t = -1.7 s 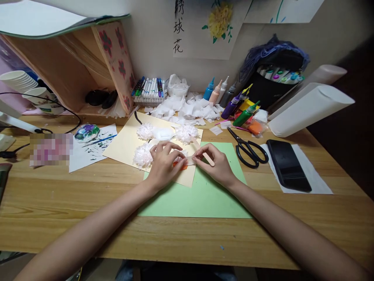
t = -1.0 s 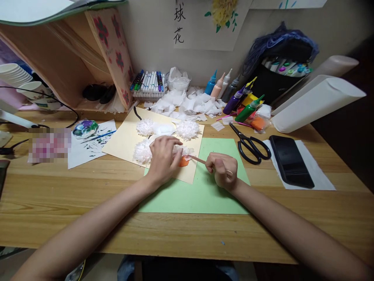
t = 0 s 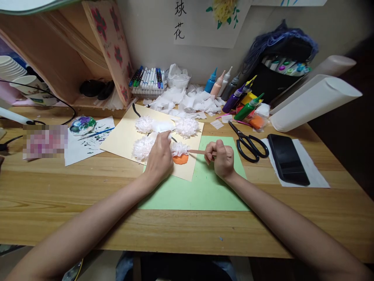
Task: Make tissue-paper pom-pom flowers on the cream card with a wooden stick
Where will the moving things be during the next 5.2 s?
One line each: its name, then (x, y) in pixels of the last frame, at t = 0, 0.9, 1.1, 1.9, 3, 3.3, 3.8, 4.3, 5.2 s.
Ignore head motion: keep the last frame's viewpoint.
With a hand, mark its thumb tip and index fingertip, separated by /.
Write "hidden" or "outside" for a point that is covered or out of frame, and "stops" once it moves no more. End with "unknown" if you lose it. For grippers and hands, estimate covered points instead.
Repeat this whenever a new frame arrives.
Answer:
flat wooden stick: (207, 153) (214, 149) (215, 149) (224, 154) (208, 163) (212, 159) (221, 154) (217, 162) (206, 162)
white tissue square: hidden hidden hidden (191, 163) (185, 157) (186, 154) hidden hidden hidden
white tissue square: hidden hidden hidden hidden hidden hidden (196, 158) (188, 155) (184, 150)
left hand: (168, 146)/(173, 132) (164, 134)/(166, 131) (166, 128)/(167, 133) (189, 155)/(190, 156) (173, 141)/(176, 139) (175, 143)/(178, 143) (194, 161)/(190, 161) (186, 148)/(183, 152) (175, 142)/(179, 146)
right hand: (219, 139)/(211, 162) (230, 134)/(216, 156) (233, 135)/(216, 157) (242, 141)/(227, 165) (214, 157)/(210, 174) (222, 150)/(213, 169) (236, 144)/(222, 165) (233, 159)/(220, 176) (212, 156)/(207, 172)

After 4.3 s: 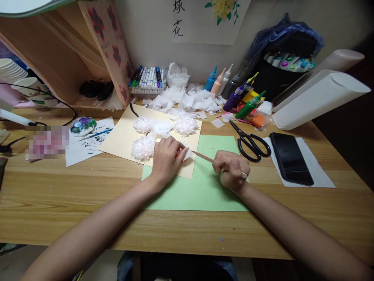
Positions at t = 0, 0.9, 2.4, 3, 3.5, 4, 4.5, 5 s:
flat wooden stick: (216, 162) (205, 162) (208, 146) (210, 140) (209, 140) (210, 140) (205, 146) (210, 146)
white tissue square: hidden hidden hidden hidden (162, 132) (144, 125) (167, 140) (177, 146)
left hand: (186, 148)/(182, 151) (174, 142)/(178, 146) (167, 138)/(172, 133) (162, 139)/(164, 133) (150, 129)/(153, 123) (145, 127)/(142, 119) (164, 146)/(169, 136) (173, 147)/(174, 149)
right hand: (232, 159)/(220, 177) (211, 156)/(207, 172) (221, 128)/(213, 152) (224, 126)/(213, 145) (223, 126)/(213, 146) (224, 126)/(213, 147) (218, 133)/(207, 153) (223, 133)/(212, 153)

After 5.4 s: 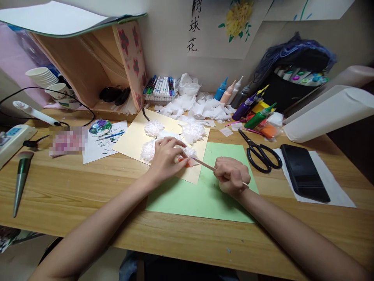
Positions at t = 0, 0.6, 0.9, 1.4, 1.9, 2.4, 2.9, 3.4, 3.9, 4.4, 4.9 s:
flat wooden stick: (216, 170) (209, 170) (209, 159) (209, 161) (214, 157) (199, 140) (209, 159) (202, 170) (201, 166) (201, 165) (197, 172)
white tissue square: hidden hidden hidden hidden hidden hidden (187, 153) (177, 168) (176, 168) (180, 161) (179, 158)
left hand: (189, 159)/(186, 160) (176, 145)/(181, 143) (174, 146)/(179, 141) (174, 147)/(179, 142) (173, 147)/(179, 142) (173, 147)/(179, 142) (184, 145)/(183, 147) (176, 164)/(175, 166) (176, 163)/(176, 165) (179, 156)/(179, 157) (179, 153)/(181, 153)
right hand: (231, 167)/(222, 183) (214, 166)/(212, 180) (217, 144)/(213, 167) (217, 152)/(212, 173) (229, 141)/(220, 165) (189, 142)/(195, 142) (194, 155)/(201, 156) (209, 164)/(206, 182) (206, 160)/(202, 177) (209, 162)/(203, 177) (202, 173)/(200, 185)

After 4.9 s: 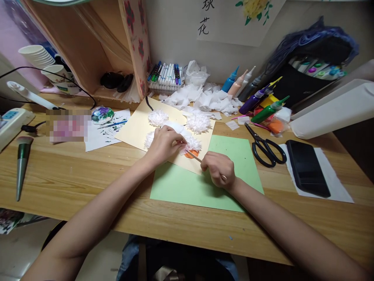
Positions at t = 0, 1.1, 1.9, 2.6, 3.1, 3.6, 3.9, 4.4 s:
flat wooden stick: (204, 163) (204, 157) (205, 142) (202, 155) (204, 139) (205, 153) (202, 154) (199, 139)
right hand: (209, 163)/(206, 176) (211, 149)/(206, 168) (216, 123)/(207, 145) (207, 146)/(204, 166) (212, 117)/(204, 142) (208, 145)/(206, 164) (203, 148)/(204, 165) (198, 120)/(199, 145)

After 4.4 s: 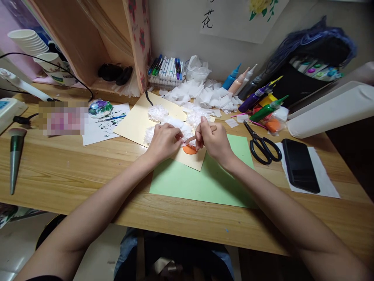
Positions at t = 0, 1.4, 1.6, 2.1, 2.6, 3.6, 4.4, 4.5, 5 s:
flat wooden stick: (200, 135) (225, 147) (223, 146) (224, 145) (224, 145) (226, 147) (225, 147) (226, 148) (223, 160)
white tissue square: hidden (173, 125) (174, 126) (178, 125) (176, 128) (183, 131) (176, 153) (173, 152) (188, 151)
left hand: (182, 140)/(182, 141) (176, 125)/(176, 121) (177, 128)/(177, 122) (177, 119)/(177, 121) (178, 132)/(179, 131) (180, 123)/(180, 124) (169, 150)/(172, 147) (166, 146)/(171, 145) (190, 148)/(188, 149)
right hand: (200, 116)/(199, 141) (240, 133)/(224, 154) (239, 132)/(222, 153) (242, 131)/(224, 151) (241, 131)/(224, 151) (243, 133)/(225, 153) (241, 134)/(224, 153) (242, 135)/(225, 154) (239, 155)/(221, 173)

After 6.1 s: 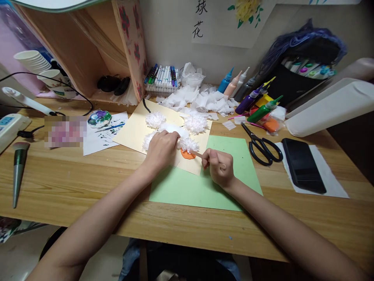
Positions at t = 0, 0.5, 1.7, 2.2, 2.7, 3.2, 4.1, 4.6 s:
flat wooden stick: (207, 158) (216, 154) (224, 169) (212, 165) (213, 157) (209, 138) (214, 163) (214, 162)
white tissue square: hidden hidden (192, 157) (190, 154) (191, 147) hidden hidden hidden
left hand: (176, 139)/(177, 140) (175, 141)/(177, 140) (192, 151)/(189, 152) (190, 144)/(186, 146) (181, 138)/(175, 145) stops
right hand: (211, 150)/(206, 168) (224, 140)/(212, 160) (239, 166)/(227, 183) (217, 163)/(213, 177) (217, 147)/(211, 167) (208, 117)/(208, 142) (218, 159)/(215, 174) (219, 155)/(214, 172)

